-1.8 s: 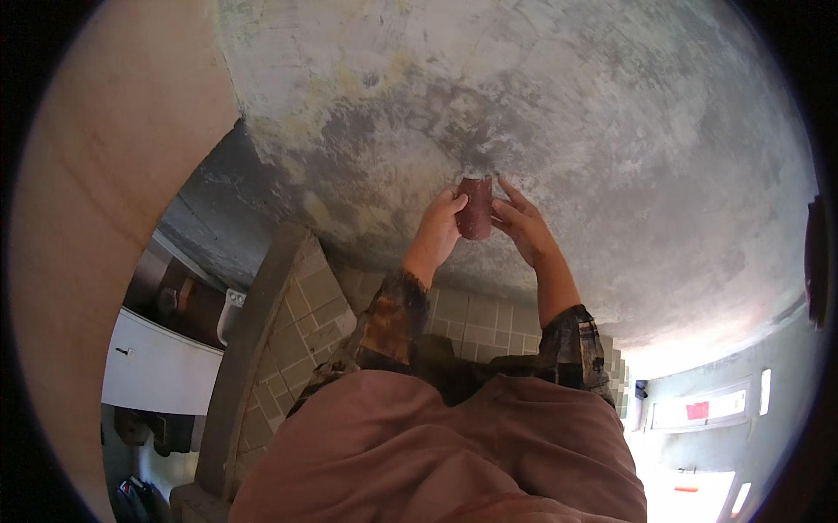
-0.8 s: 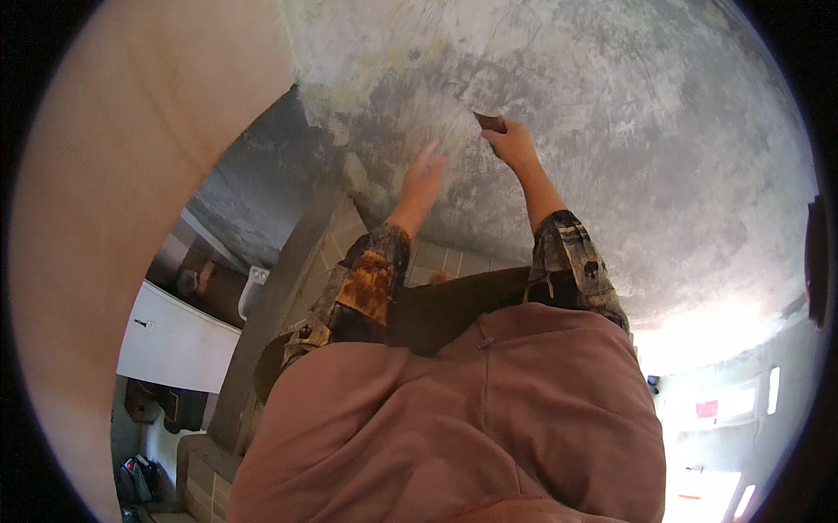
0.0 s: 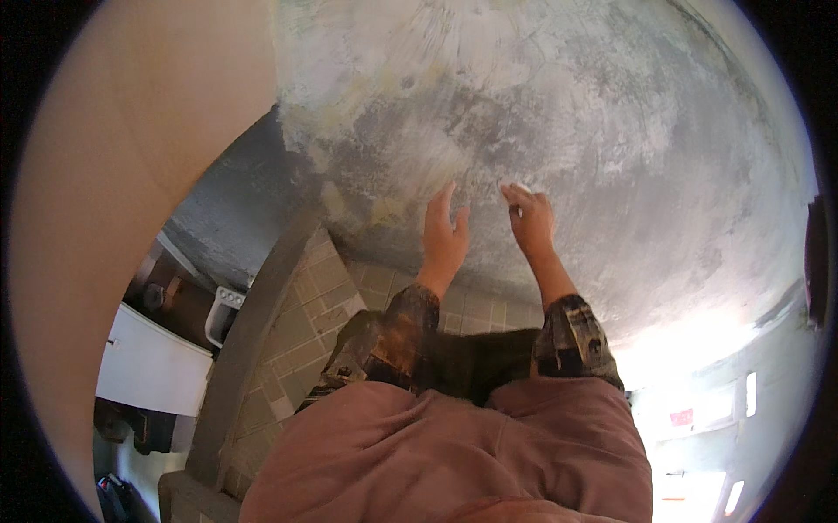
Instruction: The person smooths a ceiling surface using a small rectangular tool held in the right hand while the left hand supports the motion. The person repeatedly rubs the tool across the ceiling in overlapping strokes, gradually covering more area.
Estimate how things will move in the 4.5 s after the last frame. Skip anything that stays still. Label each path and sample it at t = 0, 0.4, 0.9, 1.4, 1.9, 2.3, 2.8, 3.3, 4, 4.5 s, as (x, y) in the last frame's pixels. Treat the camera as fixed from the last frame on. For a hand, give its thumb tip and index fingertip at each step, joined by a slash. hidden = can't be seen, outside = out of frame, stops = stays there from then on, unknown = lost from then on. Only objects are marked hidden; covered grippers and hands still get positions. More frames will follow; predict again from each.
reddish-brown folded sandpaper: (519, 195) (502, 157) (486, 151) (464, 152) (443, 145) (451, 147) (433, 125) (422, 103) (438, 102) (445, 104)
left hand: (465, 208)/(450, 181) (438, 183)/(426, 154) (425, 175)/(418, 140) (420, 187)/(407, 152) (412, 186)/(399, 155) (406, 187)/(394, 159) (406, 188)/(393, 161) (410, 186)/(397, 157) (409, 156)/(399, 122) (407, 153)/(397, 121)
right hand: (511, 206)/(503, 190) (503, 176)/(486, 157) (478, 170)/(467, 147) (459, 173)/(446, 150) (442, 164)/(423, 145) (449, 164)/(430, 145) (431, 141)/(414, 121) (422, 122)/(402, 101) (434, 123)/(413, 101) (439, 125)/(420, 102)

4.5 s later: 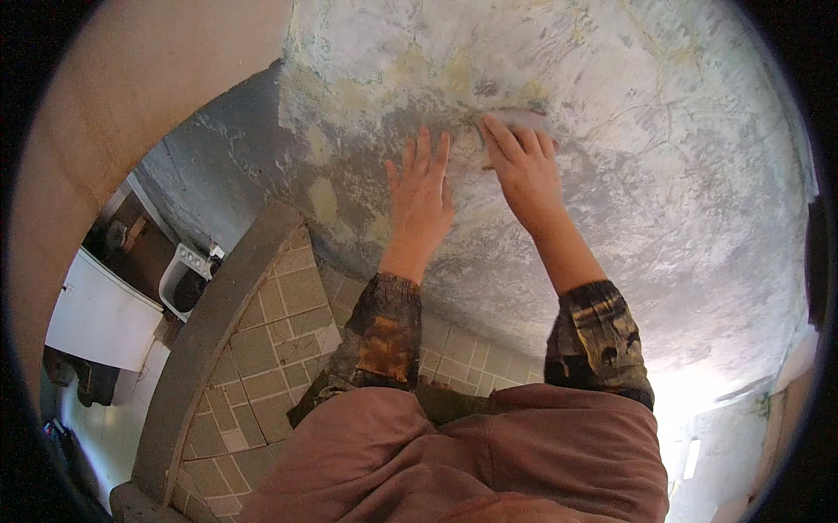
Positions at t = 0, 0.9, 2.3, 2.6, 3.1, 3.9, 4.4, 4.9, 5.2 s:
reddish-brown folded sandpaper: (517, 136) (544, 162) (540, 154) (539, 151) (537, 152) (542, 152) (540, 158) (538, 153) (534, 150)
left hand: (441, 177)/(443, 133) (475, 84)/(482, 42) (474, 85)/(483, 43) (475, 84)/(484, 43) (475, 85)/(483, 43) stops
right hand: (499, 159)/(486, 121) (525, 186)/(515, 146) (521, 177)/(511, 138) stops

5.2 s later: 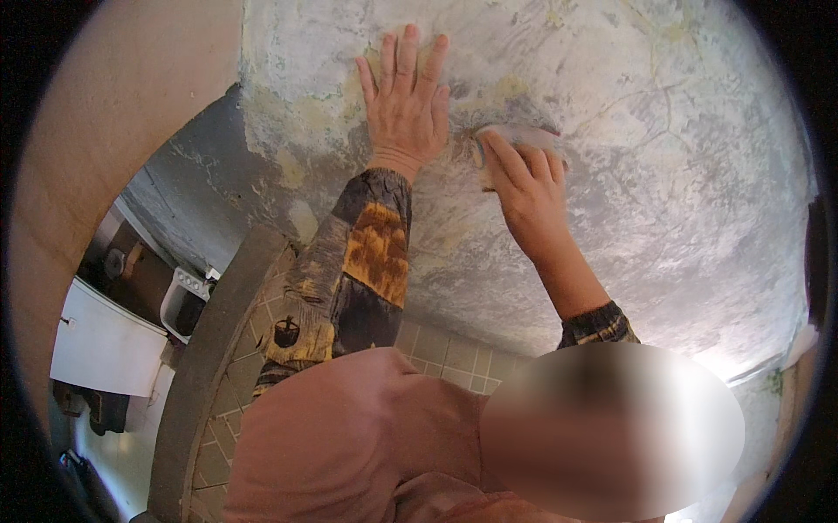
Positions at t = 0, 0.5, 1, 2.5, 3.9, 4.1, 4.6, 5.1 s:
reddish-brown folded sandpaper: (519, 153) (531, 156) (532, 149) (519, 114) (545, 128) (557, 147) (556, 145) (554, 139)
right hand: (501, 181)/(490, 138) (510, 182)/(499, 138) (510, 172)/(499, 132) (503, 148)/(487, 104) (527, 154)/(519, 114) (533, 164)/(525, 124) (537, 162)/(522, 120) (535, 158)/(520, 115)

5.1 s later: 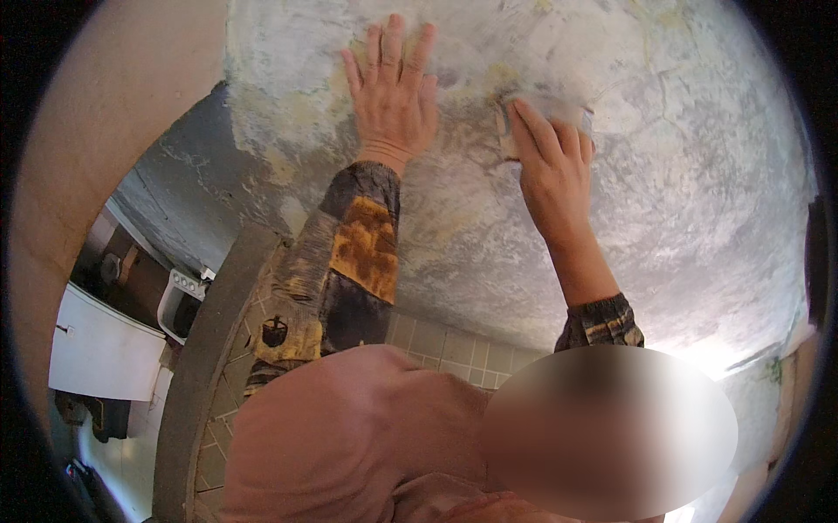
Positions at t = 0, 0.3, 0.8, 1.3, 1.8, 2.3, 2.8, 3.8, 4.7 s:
reddish-brown folded sandpaper: (546, 127) (544, 132) (570, 193) (555, 195) (549, 175) (555, 195) (554, 203) (448, 151) (484, 163)
left hand: (436, 77)/(433, 29) (432, 76)/(432, 28) (462, 111)/(463, 60) (499, 139)/(493, 85) (470, 134)/(463, 76) (503, 136)/(502, 81) (486, 156)/(474, 110) (461, 143)/(450, 135) (493, 168)/(491, 162)
right hand: (527, 146)/(511, 103) (528, 156)/(512, 114) (553, 209)/(554, 177) (548, 213)/(556, 183) (539, 185)/(547, 158) (564, 187)/(556, 176) (564, 198)/(556, 184) (553, 194)/(600, 177) (520, 197)/(531, 155)

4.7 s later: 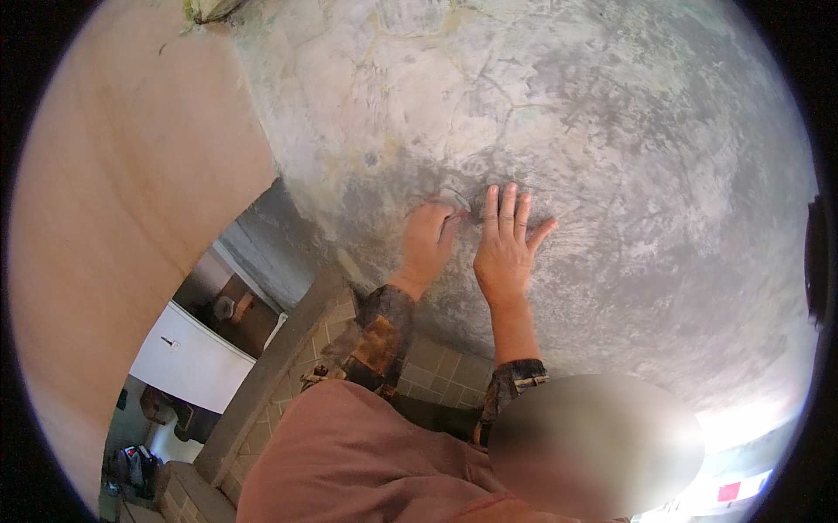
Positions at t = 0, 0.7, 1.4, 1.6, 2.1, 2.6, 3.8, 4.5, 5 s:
reddish-brown folded sandpaper: (443, 208) (421, 180) (371, 161) (390, 203) (377, 212) (419, 189) (480, 214) (491, 204) (494, 226)
left hand: (453, 210)/(449, 206) (430, 190)/(424, 187) (386, 168)/(381, 168) (400, 195)/(394, 193) (392, 205)/(384, 199) (426, 199)/(421, 193) (490, 227)/(494, 218) (501, 224)/(507, 213) (505, 241)/(514, 234)
right hand: (499, 231)/(493, 190) (505, 233)/(513, 191) stops

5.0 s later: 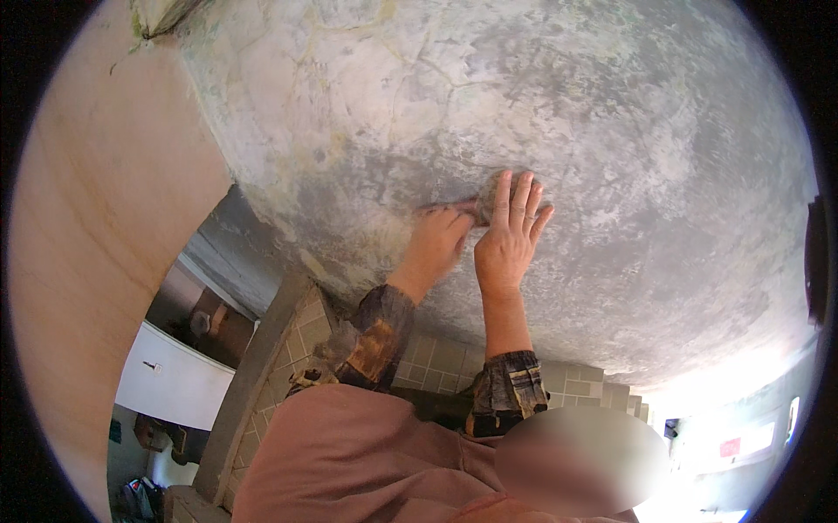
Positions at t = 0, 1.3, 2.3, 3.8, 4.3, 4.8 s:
reddish-brown folded sandpaper: (449, 209) (471, 199) (459, 210) (471, 223) (473, 243) (482, 240)
left hand: (462, 224)/(471, 215) (483, 216)/(493, 203) (470, 231)/(476, 220) (482, 243)/(488, 231) (481, 255)/(487, 246) (489, 250)/(495, 245)
right hand: (509, 222)/(507, 172) (526, 221)/(543, 176) (537, 228)/(529, 176) (538, 260)/(524, 207) (547, 256)/(552, 203) unknown

